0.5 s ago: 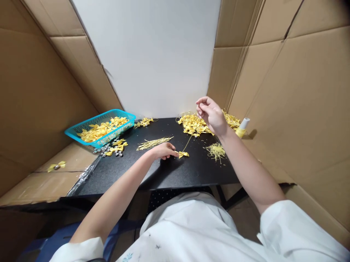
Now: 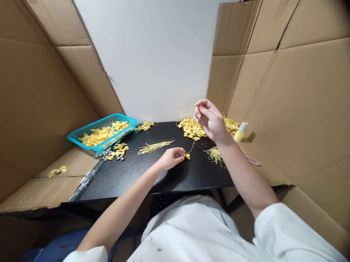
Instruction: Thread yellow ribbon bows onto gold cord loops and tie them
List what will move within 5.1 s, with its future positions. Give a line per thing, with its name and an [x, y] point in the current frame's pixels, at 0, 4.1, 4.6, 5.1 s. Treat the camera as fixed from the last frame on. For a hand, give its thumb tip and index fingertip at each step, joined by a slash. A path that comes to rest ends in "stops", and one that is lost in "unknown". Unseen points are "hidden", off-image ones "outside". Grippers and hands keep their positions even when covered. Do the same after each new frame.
left hand: [184, 159]/[185, 155] [176, 134]/[174, 143] [176, 133]/[174, 143] [179, 135]/[177, 144]

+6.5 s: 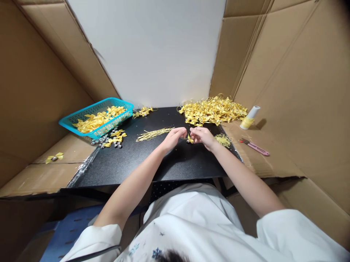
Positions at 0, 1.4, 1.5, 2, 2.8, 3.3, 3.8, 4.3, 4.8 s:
needle with yellow thread: [188, 135] [200, 134] [201, 140] [200, 144] [183, 131] [181, 135] stops
left hand: [188, 129]/[183, 139] [184, 131]/[184, 135] [186, 133]/[183, 138] [186, 135]/[183, 139] [180, 119]/[183, 124] [183, 129]/[185, 133] [177, 127]/[180, 132] [176, 127]/[180, 130] [176, 125]/[177, 127]
right hand: [187, 130]/[190, 135] [215, 113]/[217, 118] [219, 114]/[220, 120] [222, 119]/[220, 125] [185, 130]/[188, 133] stops

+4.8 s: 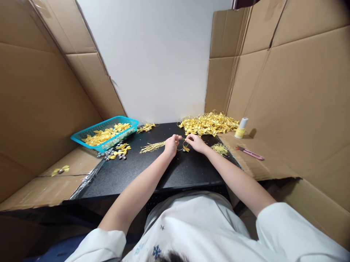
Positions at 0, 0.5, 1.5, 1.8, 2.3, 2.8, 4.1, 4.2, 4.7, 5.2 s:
needle with yellow thread: [181, 146] [182, 146] [184, 142] [184, 140] [186, 137] [186, 137] [188, 135] [188, 135] [194, 137] [195, 137]
left hand: [177, 136]/[179, 138] [179, 135]/[176, 137] [181, 136]/[180, 137] [182, 136]/[181, 138] [182, 134]/[182, 137] [185, 136]/[186, 139] [182, 133]/[183, 132] [181, 133]/[181, 134] [183, 137]/[180, 139] [187, 140]/[184, 138]
right hand: [184, 140]/[187, 141] [183, 141]/[186, 142] [183, 141]/[185, 140] [183, 138]/[184, 139] [188, 135]/[187, 135] [187, 134]/[187, 135] [188, 132]/[190, 135] [188, 132]/[190, 135] [192, 130]/[194, 133] [194, 129]/[195, 132]

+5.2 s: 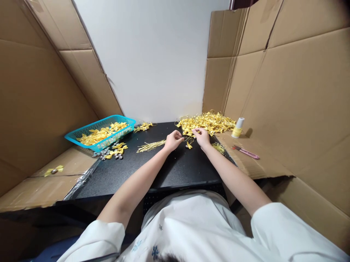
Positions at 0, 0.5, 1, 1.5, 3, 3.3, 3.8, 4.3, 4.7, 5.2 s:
needle with yellow thread: [192, 137] [193, 136] [195, 136] [195, 135] [197, 135] [198, 133] [196, 145] [196, 145] [196, 143] [196, 136]
left hand: [184, 139]/[181, 138] [180, 141]/[183, 141] [193, 137]/[192, 137] [192, 135]/[194, 134] [197, 137]/[196, 137] [193, 139]/[192, 139] [192, 140]/[191, 138] [192, 141]/[189, 136] stops
right hand: [192, 129]/[193, 132] [197, 128]/[197, 131] [195, 128]/[196, 130] [198, 126]/[198, 127] [197, 126]/[197, 128] [201, 124]/[199, 126] [201, 143]/[204, 144] [192, 138]/[193, 141] [195, 132]/[194, 135] [201, 128]/[199, 132]

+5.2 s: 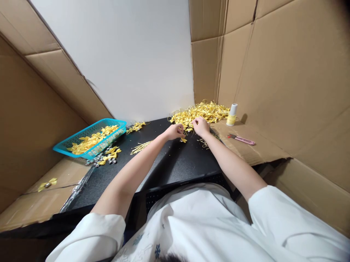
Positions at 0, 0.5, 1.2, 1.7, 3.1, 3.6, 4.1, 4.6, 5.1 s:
right hand: [194, 121]/[192, 125] [189, 126]/[187, 127] [184, 133]/[184, 135] [184, 132]/[185, 135] [184, 131]/[185, 133] stops

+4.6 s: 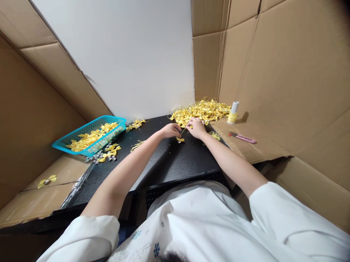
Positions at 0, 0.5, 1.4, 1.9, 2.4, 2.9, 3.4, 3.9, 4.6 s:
yellow ribbon bow with bell and cord loop: [180, 140] [180, 140] [180, 142] [181, 148] [181, 156] [179, 155] [179, 155] [179, 155] [182, 157]
pink thread snips: [244, 138] [244, 138] [244, 138] [244, 138] [242, 137] [232, 127] [182, 151] [181, 151] [242, 133]
needle with yellow thread: [184, 130] [184, 130] [184, 132] [183, 134] [188, 138] stops
left hand: [181, 137]/[180, 132] [180, 137]/[180, 133] [180, 140]/[180, 136] [181, 145]/[182, 144] [183, 154]/[183, 152] [183, 155]/[182, 150] [182, 155]/[182, 149] [182, 155]/[183, 149] [179, 151]/[175, 155]
right hand: [186, 126]/[186, 129] [186, 126]/[186, 129] [187, 127]/[187, 130] [185, 131]/[185, 131] [238, 137]/[241, 138] [232, 131]/[231, 132] [186, 152]/[187, 154] [186, 151]/[186, 154] [244, 134]/[245, 134]

